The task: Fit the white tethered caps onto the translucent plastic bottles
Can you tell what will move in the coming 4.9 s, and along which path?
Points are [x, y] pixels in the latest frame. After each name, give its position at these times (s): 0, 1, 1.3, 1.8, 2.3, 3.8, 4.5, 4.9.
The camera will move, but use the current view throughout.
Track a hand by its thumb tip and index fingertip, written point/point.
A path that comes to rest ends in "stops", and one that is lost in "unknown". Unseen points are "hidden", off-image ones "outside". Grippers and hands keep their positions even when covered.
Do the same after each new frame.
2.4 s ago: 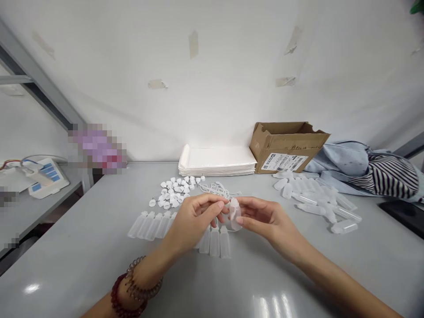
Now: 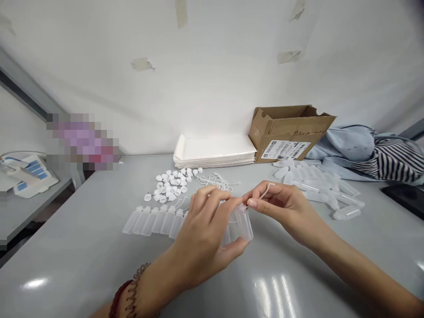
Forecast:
translucent plastic bottle: [244, 224] [239, 234] stops
white tethered cap: [240, 207] [236, 218] [235, 218] [233, 219] stops
left hand: [241, 228]/[245, 201] [238, 249]/[240, 218] [234, 248]/[239, 220] [234, 249]/[236, 225] [235, 251]/[234, 227] [247, 251]/[233, 216] [198, 171]/[203, 177] [193, 174]/[199, 176]
right hand: [248, 200]/[254, 206] [252, 212]/[253, 221] [249, 212]/[252, 221] [250, 216]/[249, 224] [250, 217]/[245, 224] [265, 180]/[261, 183] [288, 165]/[282, 165] [286, 171]/[277, 173]

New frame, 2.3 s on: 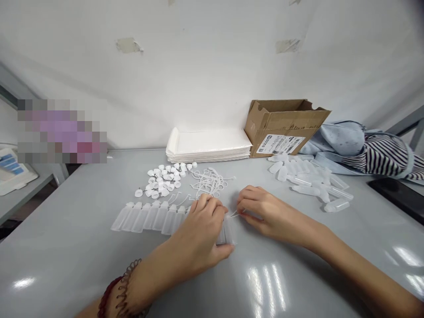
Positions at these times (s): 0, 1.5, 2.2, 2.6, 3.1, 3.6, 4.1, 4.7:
translucent plastic bottle: hidden hidden [281, 173] [281, 173] [274, 171] [270, 172] [272, 169] [234, 196]
white tethered cap: hidden hidden [195, 164] [193, 164] [204, 171] [196, 154] [195, 176] [220, 187]
left hand: [229, 247]/[228, 223] [242, 247]/[228, 212] [192, 166]/[197, 173] [187, 170]/[193, 172] [201, 175]/[206, 177] [198, 152]/[198, 159] [193, 174]/[194, 185] [211, 195]/[218, 200]
right hand: [244, 213]/[240, 220] [260, 175]/[256, 178] [283, 161]/[277, 161] [280, 167]/[272, 169] [273, 171]/[265, 170] [272, 173]/[261, 166] [267, 172]/[256, 166] [243, 196]/[246, 202]

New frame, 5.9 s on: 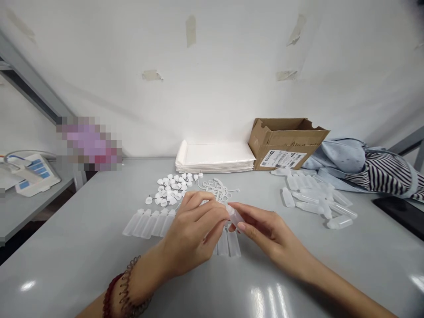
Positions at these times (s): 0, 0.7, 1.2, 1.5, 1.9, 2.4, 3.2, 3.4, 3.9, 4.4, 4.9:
translucent plastic bottle: [235, 216] [236, 225] [233, 228] [235, 227] [238, 233] [245, 238] [252, 238] [252, 239] [243, 242] stops
white tethered cap: [228, 208] [231, 209] [233, 211] [234, 211] [237, 216] [242, 222] [249, 219] [248, 221] [240, 225] stops
left hand: [222, 217]/[231, 224] [234, 232]/[239, 207] [231, 231]/[242, 206] [232, 231]/[242, 205] [235, 233]/[244, 210] [242, 247]/[244, 220] [241, 239]/[252, 221] [241, 242]/[250, 221] [237, 246]/[243, 227] [242, 252]/[242, 231] [244, 255]/[237, 233]
right hand: [237, 222]/[226, 203] [238, 221]/[226, 216] [236, 210]/[222, 209] [238, 211]/[225, 208] [237, 214]/[231, 216] [262, 206]/[260, 208] [253, 214]/[243, 212] [251, 221]/[242, 221] [243, 226]/[241, 234] [247, 225]/[247, 235] [249, 226]/[245, 233]

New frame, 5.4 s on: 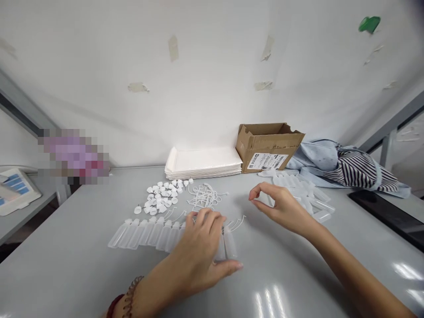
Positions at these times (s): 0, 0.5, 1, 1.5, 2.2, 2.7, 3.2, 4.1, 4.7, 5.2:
translucent plastic bottle: hidden hidden [266, 171] [262, 174] [252, 178] [249, 178] [227, 178] [208, 186] [209, 188] [209, 189]
white tethered cap: hidden [190, 181] [195, 183] [199, 185] [191, 178] [172, 173] [191, 170] [200, 189] [206, 190] [207, 190]
left hand: [238, 262]/[228, 225] [187, 190]/[190, 193] [194, 186]/[202, 188] [194, 188]/[197, 193] [190, 182]/[191, 187] [174, 172]/[175, 176] [190, 171]/[189, 173] [200, 189]/[197, 190] [206, 194]/[209, 194] [205, 194]/[212, 191]
right hand: [256, 199]/[253, 201] [266, 180]/[257, 178] unknown

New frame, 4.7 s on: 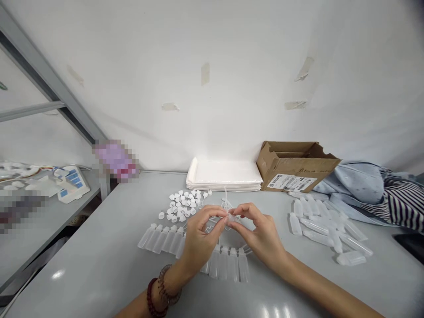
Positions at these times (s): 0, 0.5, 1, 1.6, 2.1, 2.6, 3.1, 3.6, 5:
translucent plastic bottle: [231, 219] [231, 222] [231, 217] [240, 220] [239, 228] [243, 236] [263, 250] [261, 256] [255, 270]
white tethered cap: [227, 215] [228, 217] [229, 212] [239, 204] [236, 211] [237, 218] [258, 233] [257, 240] [254, 253]
left hand: [225, 218]/[229, 218] [225, 219]/[233, 219] [226, 219]/[231, 216] [213, 215]/[215, 199] [242, 243]/[235, 212] [242, 245]/[241, 217] [258, 256]/[261, 238] [258, 265]/[261, 243] [257, 291]/[254, 258]
right hand: [230, 220]/[233, 216] [231, 221]/[233, 218] [231, 220]/[231, 216] [242, 205]/[242, 201] [238, 213]/[237, 208] [241, 219]/[240, 214] [263, 242]/[259, 225] [263, 238]/[262, 245] [267, 255]/[262, 260]

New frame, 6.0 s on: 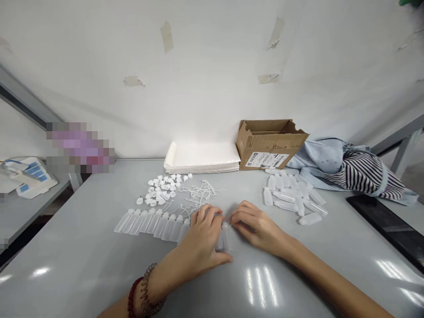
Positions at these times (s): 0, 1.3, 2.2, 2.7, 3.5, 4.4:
left hand: [233, 263]/[228, 225] [200, 309]/[217, 302] [194, 283]/[217, 284] [193, 279]/[212, 287] [193, 283]/[214, 282] [129, 224]/[136, 230]
right hand: [236, 221]/[231, 227] [219, 307]/[201, 301] [216, 281]/[210, 290] [212, 277]/[209, 286] [212, 279]/[212, 284] [209, 289]/[199, 294]

